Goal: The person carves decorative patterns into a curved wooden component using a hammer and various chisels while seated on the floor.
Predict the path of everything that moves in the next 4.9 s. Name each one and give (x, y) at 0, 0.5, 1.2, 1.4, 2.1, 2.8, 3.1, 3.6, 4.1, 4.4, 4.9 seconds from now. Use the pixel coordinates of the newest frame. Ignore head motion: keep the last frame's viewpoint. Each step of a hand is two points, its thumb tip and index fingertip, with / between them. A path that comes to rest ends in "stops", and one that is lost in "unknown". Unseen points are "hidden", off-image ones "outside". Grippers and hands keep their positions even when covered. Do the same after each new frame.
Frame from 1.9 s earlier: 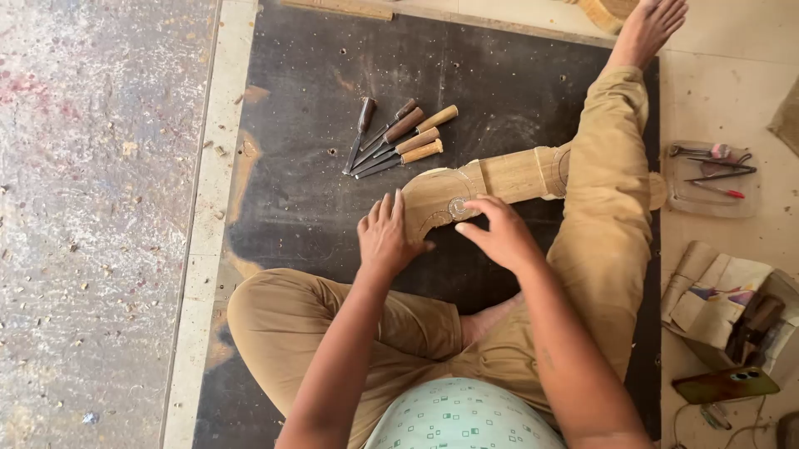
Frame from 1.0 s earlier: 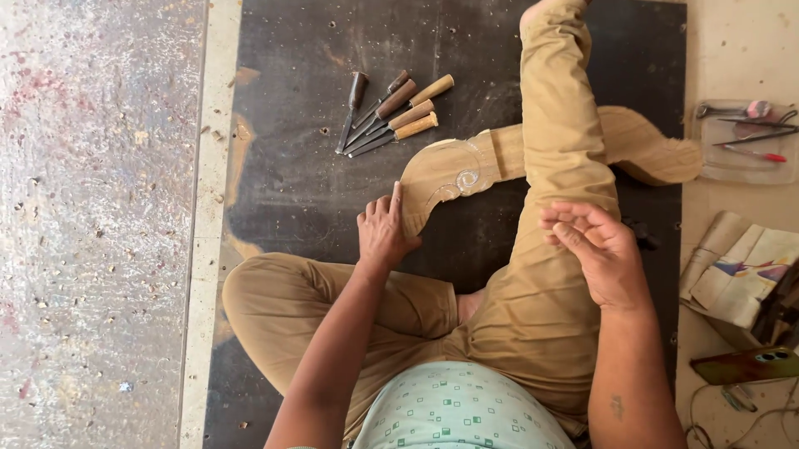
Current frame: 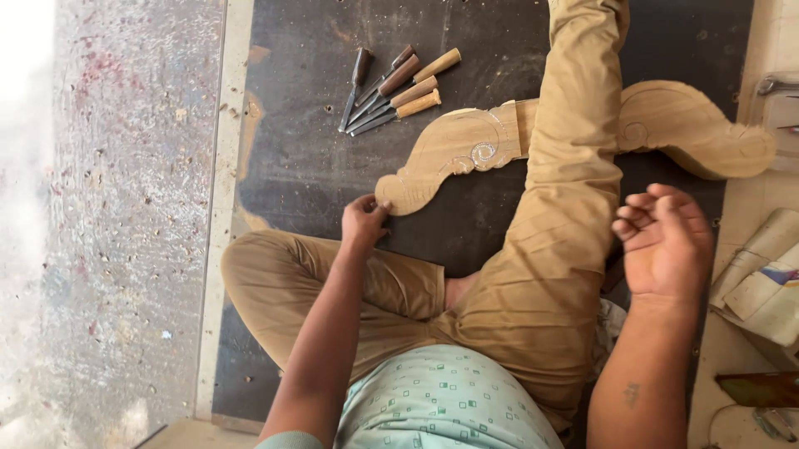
curved carved wooden piece: (522, 128) (528, 127) (556, 123) (542, 121) (537, 114) (534, 112) (533, 116) (529, 116) (531, 120) (529, 119) (535, 133)
left hand: (389, 202)/(381, 197) (403, 210)/(382, 164) (427, 211)/(417, 157) (423, 214)/(408, 156) (390, 98)/(373, 99) (384, 102)/(372, 107) (384, 105)/(374, 110) (379, 108)/(368, 112) (379, 115)/(366, 116) (380, 122)/(368, 117) (388, 183)/(373, 151)
right hand: (668, 200)/(659, 193) (649, 233)/(654, 231) (458, 172)/(462, 142) (459, 169)/(462, 136) (524, 156)/(521, 138) (511, 149)/(504, 139) (430, 183)/(442, 157) (430, 171)/(429, 151) (338, 222)/(355, 224) (383, 217)/(388, 216) (466, 222)/(463, 195)

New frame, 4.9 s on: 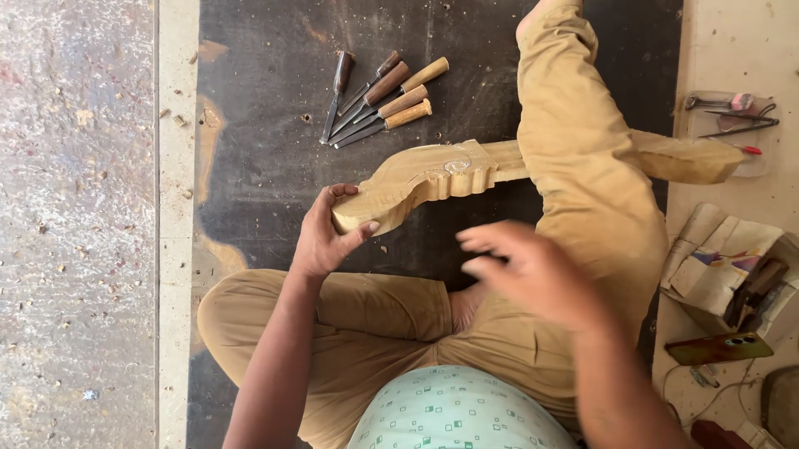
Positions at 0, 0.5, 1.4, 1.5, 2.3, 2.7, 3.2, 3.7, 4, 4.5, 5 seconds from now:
curved carved wooden piece: (506, 160) (514, 164) (492, 163) (494, 161) (479, 162) (477, 157) (475, 155) (471, 163) stops
ball-peen hammer: hidden hidden (623, 242) (623, 242) (603, 244) (598, 234) (591, 237) (648, 256) (608, 256) (569, 256) (575, 217)
left hand: (376, 226)/(351, 189) (398, 256)/(377, 190) (391, 242)/(367, 187) (389, 242)/(370, 187) (358, 222)/(347, 211) (357, 220)/(348, 215) (353, 219)/(349, 214) (298, 233)/(293, 229) (275, 313)/(241, 292) (364, 289)/(351, 266) (320, 161)/(315, 153)
right hand: (472, 271)/(466, 242) (646, 249)/(650, 230) (630, 250)/(628, 241) (627, 258)/(624, 250) (587, 263)/(591, 255) (576, 260)/(576, 254) (593, 250)/(579, 253) (621, 257)/(627, 254) (574, 260)/(583, 259) (540, 262)/(543, 264) (548, 225)/(547, 230)

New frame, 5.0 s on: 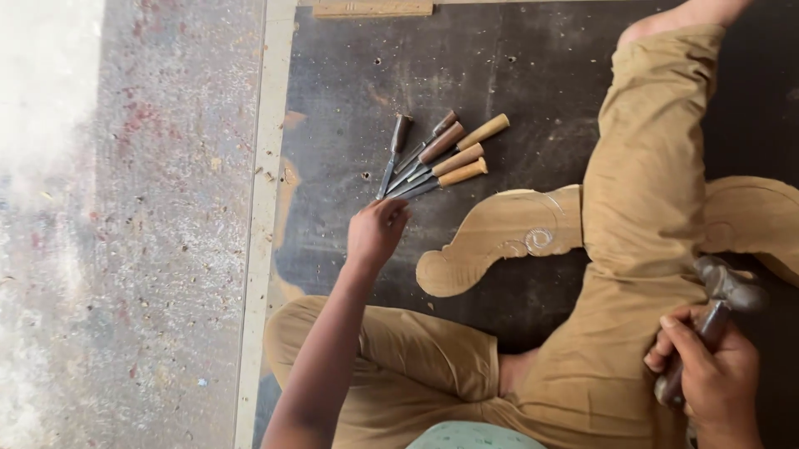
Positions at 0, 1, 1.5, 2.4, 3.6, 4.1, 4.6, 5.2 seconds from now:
ball-peen hammer: (710, 324) (709, 317) (707, 320) (663, 303) (673, 275) (546, 249) (619, 370) (616, 349)
thin chisel with pale wooden handle: (443, 167) (444, 202) (476, 211) (469, 233) (456, 222) (466, 234) (456, 234) (455, 217)
left hand: (406, 213)/(403, 204) (446, 237)/(449, 230) (455, 242)/(457, 235) (454, 237)/(466, 237) (449, 248)/(454, 239) (449, 249)/(456, 239) (448, 256)/(450, 238) (455, 247)/(453, 239)
right hand: (670, 319)/(668, 325) (674, 313)/(673, 318) (670, 318)/(673, 321) (570, 263)/(583, 255) (592, 265)/(607, 262) (520, 277)/(540, 269) (578, 374)/(595, 378) (573, 358)/(588, 359)

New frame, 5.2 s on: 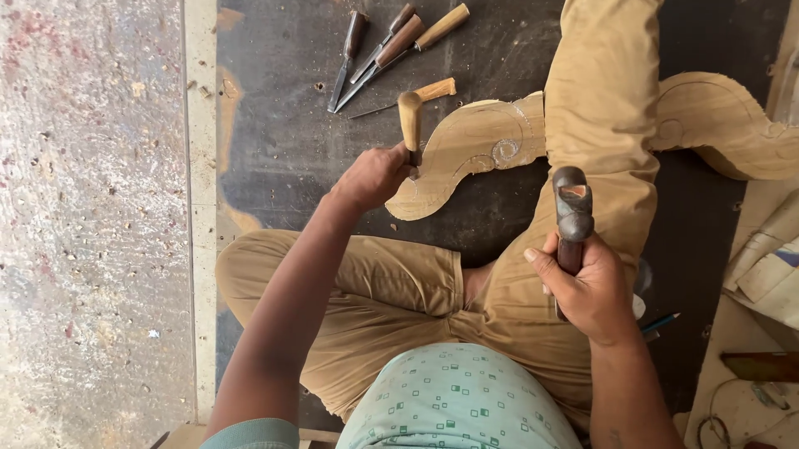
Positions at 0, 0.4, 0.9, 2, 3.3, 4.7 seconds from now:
ball-peen hammer: (572, 237) (585, 214) (432, 157) (637, 224) (649, 218) (600, 175)
thin chisel with pale wooden handle: (411, 133) (405, 131) hidden (396, 113) (412, 107) (412, 107)
chisel with flared orange handle: (426, 94) (426, 94) (426, 94) (426, 94) (408, 87) (396, 129)
left hand: (412, 168)/(410, 160) (412, 168)/(408, 163) (406, 182)/(415, 171) (353, 131)/(366, 127) (372, 110)/(376, 107) (408, 164)/(411, 157)
right hand: (532, 255)/(545, 254) (532, 237)/(546, 226) (452, 183)/(466, 172) (597, 235)/(608, 238) (609, 220)/(618, 224) (555, 193)/(568, 187)

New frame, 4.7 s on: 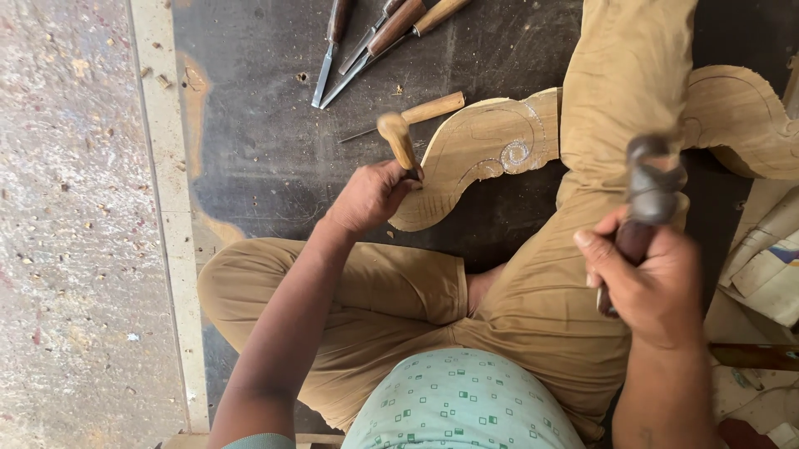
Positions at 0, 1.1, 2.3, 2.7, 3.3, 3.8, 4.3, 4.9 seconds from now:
curved carved wooden piece: (548, 126) (548, 126) (548, 126) (548, 126) (548, 126) (548, 126) (548, 126) (568, 133)
ball-peen hammer: (640, 222) (429, 175) (412, 180) (397, 191) (534, 169) (520, 111) (520, 105) (509, 127)
chisel with flared orange handle: (403, 150) (414, 185) (362, 181) (359, 166) (353, 139) (402, 59) (400, 79) (400, 79)
flat chisel with dark handle: (333, 41) (333, 41) (333, 41) (333, 41) (333, 41) (333, 41) (343, 53) (360, 62)
left hand: (414, 184)/(417, 176) (418, 190)/(415, 185) (407, 193)/(407, 184) (417, 193)/(411, 186) (371, 165)/(369, 159) (372, 110)/(369, 111) (346, 100)/(343, 96) (337, 81)/(332, 80)
right hand: (587, 236)/(602, 232) (452, 193)/(474, 188) (437, 210)/(447, 184) (438, 207)/(442, 184) (502, 186)/(521, 189) (510, 128)/(529, 122) (497, 129)/(532, 88) (484, 153)/(520, 120)

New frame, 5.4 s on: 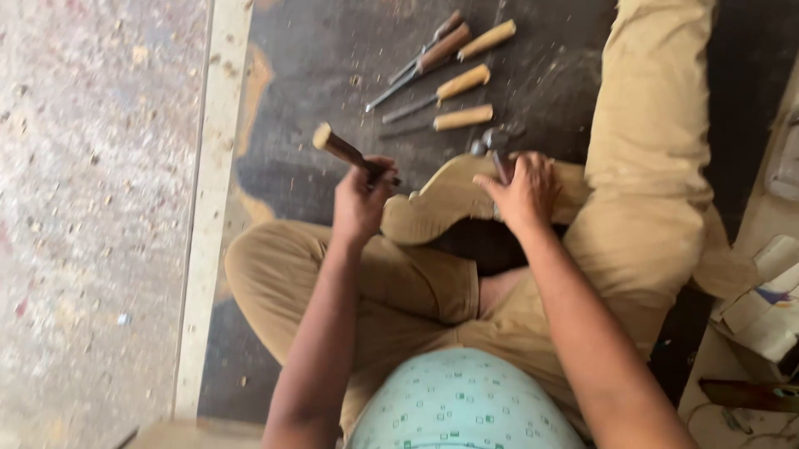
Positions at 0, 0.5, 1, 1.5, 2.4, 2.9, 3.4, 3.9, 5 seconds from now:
curved carved wooden piece: (569, 191) (513, 182) stops
ball-peen hammer: (499, 160) (525, 192) (572, 180) (435, 164) (417, 199) (407, 170) (491, 127) (509, 192) (513, 183)
flat chisel with dark handle: (356, 157) (377, 189) (384, 190) (401, 193) (401, 197) (402, 198) (397, 203) (420, 185) (385, 197)
left hand: (387, 173)/(385, 162) (403, 199)/(402, 192) (406, 202)/(406, 196) (420, 207)/(419, 200) (419, 204)/(414, 210) (409, 205)/(406, 202) (420, 210)/(418, 203) (432, 206)/(429, 197) (414, 206)/(412, 200)
right hand: (476, 182)/(511, 163) (495, 203)/(506, 207) (517, 210)/(534, 207) (446, 199)/(466, 183) (448, 205)/(456, 189) (438, 200)/(455, 187) (476, 181)/(494, 173) (484, 216)/(498, 211) (492, 199)/(503, 193)

